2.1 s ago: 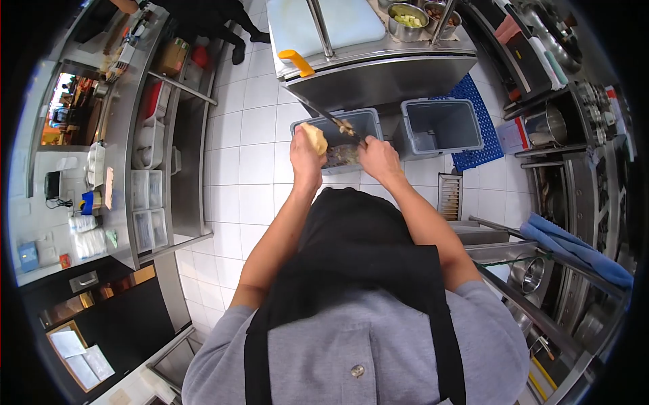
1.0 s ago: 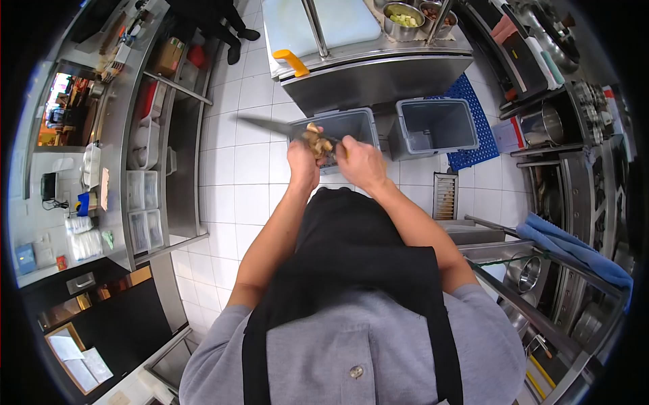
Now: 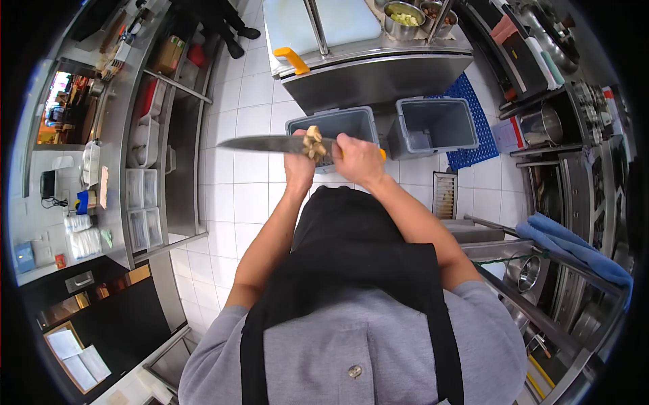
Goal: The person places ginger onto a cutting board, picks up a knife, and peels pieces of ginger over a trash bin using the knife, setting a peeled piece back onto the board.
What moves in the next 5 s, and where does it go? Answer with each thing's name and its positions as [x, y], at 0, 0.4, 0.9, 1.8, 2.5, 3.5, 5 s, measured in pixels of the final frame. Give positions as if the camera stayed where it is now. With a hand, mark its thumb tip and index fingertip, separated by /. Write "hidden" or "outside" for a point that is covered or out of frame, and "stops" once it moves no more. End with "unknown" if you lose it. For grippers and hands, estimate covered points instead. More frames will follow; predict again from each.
large knife with orange handle: [298, 145] [305, 119] [290, 159] [301, 126] [290, 157] [290, 150] [288, 159]
piece of ginger: [313, 137] [311, 146] [306, 141] [299, 142] [304, 135] stops
left hand: [305, 137]/[313, 137] [297, 133]/[313, 137] [291, 133]/[305, 136] [282, 130]/[306, 131] [286, 128]/[306, 132] [292, 135]/[306, 135] [293, 129]/[304, 132]

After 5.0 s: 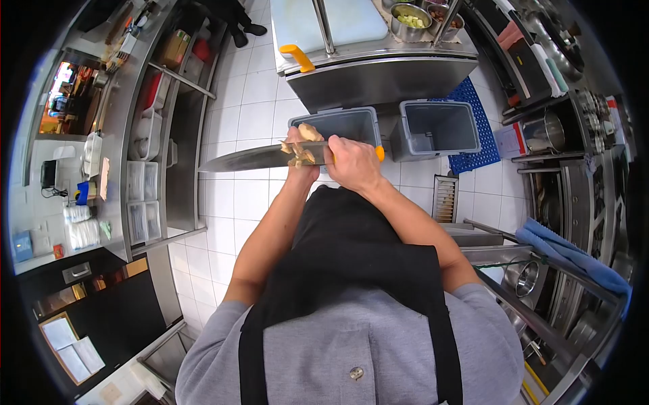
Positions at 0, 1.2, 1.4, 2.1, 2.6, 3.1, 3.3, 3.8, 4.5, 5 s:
large knife with orange handle: [290, 155] [298, 132] [300, 131] [319, 115] [288, 154] [286, 159] [288, 160] [292, 145] [316, 115] [295, 135]
piece of ginger: [309, 134] [323, 123] [325, 123] [306, 136] [305, 137] [304, 136] [303, 137] [306, 136] [311, 144] [310, 146]
right hand: [329, 149]/[338, 151] [341, 133]/[350, 140] [343, 133]/[351, 139] [343, 140]/[349, 141] [325, 150]/[333, 152] [324, 152]/[332, 154] [326, 150]/[334, 152] [329, 149]/[339, 151] [346, 140]/[354, 145] [332, 143]/[340, 146]

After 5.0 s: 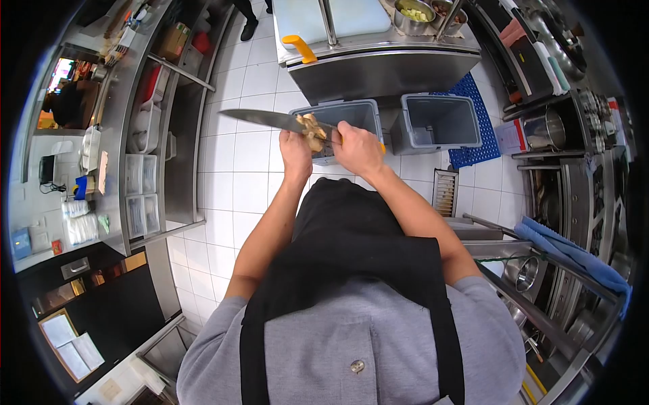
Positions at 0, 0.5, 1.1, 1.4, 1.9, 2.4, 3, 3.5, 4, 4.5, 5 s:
large knife with orange handle: [298, 125] [329, 110] [288, 143] [292, 146] [294, 140] [296, 136] [292, 141] [299, 131] [298, 118] [304, 127] [303, 132]
piece of ginger: [313, 136] [300, 132] [305, 126] [306, 127] [307, 125] [306, 123] [310, 123] [310, 122] [307, 137] [319, 124] [316, 127]
left hand: [295, 119]/[304, 119] [277, 119]/[294, 119] [291, 119]/[300, 124] [296, 120]/[299, 127] [291, 119]/[300, 125] [296, 121]/[302, 125] [294, 114]/[306, 119] [293, 116]/[305, 119] [295, 117]/[313, 118] [325, 137]/[321, 123] [322, 142]/[316, 130]
right hand: [335, 134]/[343, 136] [352, 137]/[356, 140] [327, 141]/[336, 143] [331, 140]/[339, 142] [334, 134]/[342, 136] [335, 133]/[342, 134] [331, 140]/[340, 142] [339, 131]/[347, 134] stops

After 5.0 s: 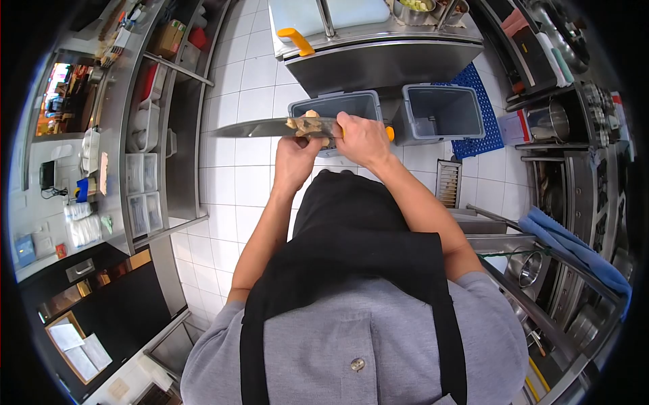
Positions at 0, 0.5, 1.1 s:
large knife with orange handle: [300, 128] [312, 111] [342, 111]
piece of ginger: [314, 122] [313, 132] [349, 140]
left hand: [320, 138]/[314, 125] [318, 137]/[312, 119] [341, 151]/[354, 111]
right hand: [338, 124]/[345, 127] [344, 122]/[351, 124] [368, 124]/[373, 119]

